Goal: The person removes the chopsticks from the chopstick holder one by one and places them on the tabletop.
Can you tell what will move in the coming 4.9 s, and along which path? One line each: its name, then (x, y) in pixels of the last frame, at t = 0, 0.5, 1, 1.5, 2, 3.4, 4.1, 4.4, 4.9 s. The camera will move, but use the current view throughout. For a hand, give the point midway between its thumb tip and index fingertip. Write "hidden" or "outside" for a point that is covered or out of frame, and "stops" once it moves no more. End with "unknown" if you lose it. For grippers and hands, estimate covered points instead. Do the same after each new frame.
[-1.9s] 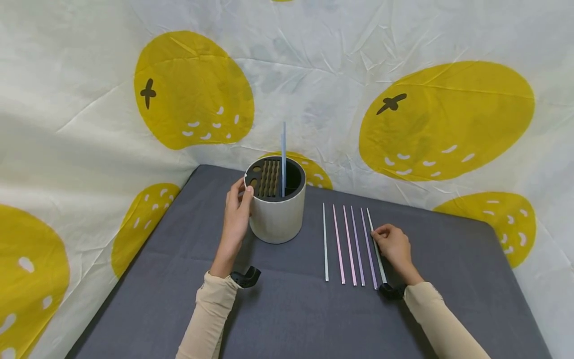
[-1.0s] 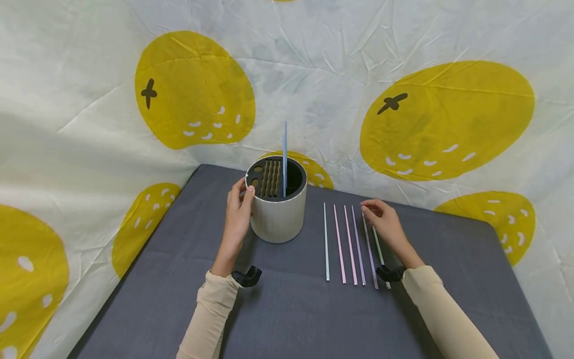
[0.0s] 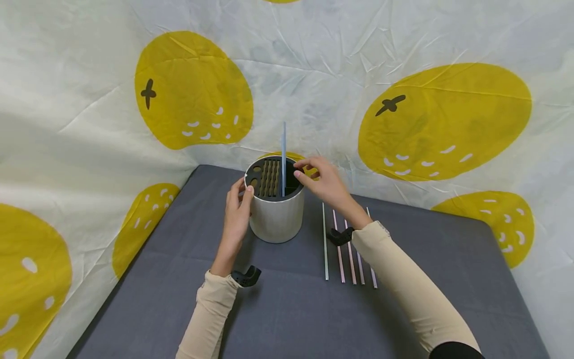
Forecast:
light blue chopstick: (283, 163) (283, 164) (284, 164) (297, 158) (335, 154) (392, 235) (391, 244) stops
right hand: (300, 171) (288, 171) (290, 173) (301, 159) (351, 137) (398, 220) (396, 232) stops

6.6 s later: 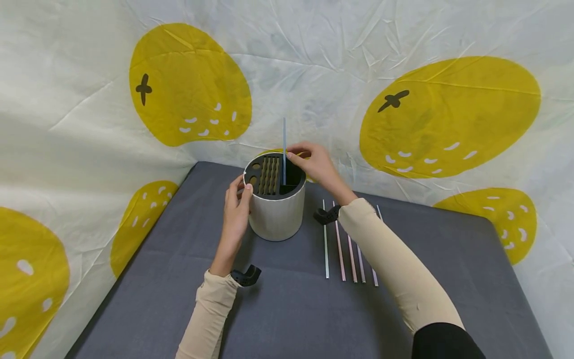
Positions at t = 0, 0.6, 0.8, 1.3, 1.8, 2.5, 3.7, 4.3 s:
light blue chopstick: (284, 152) (284, 153) (285, 153) (300, 143) (342, 121) (372, 162) (403, 239) (398, 247)
right hand: (292, 153) (289, 154) (290, 153) (303, 139) (347, 115) (379, 146) (407, 222) (402, 232)

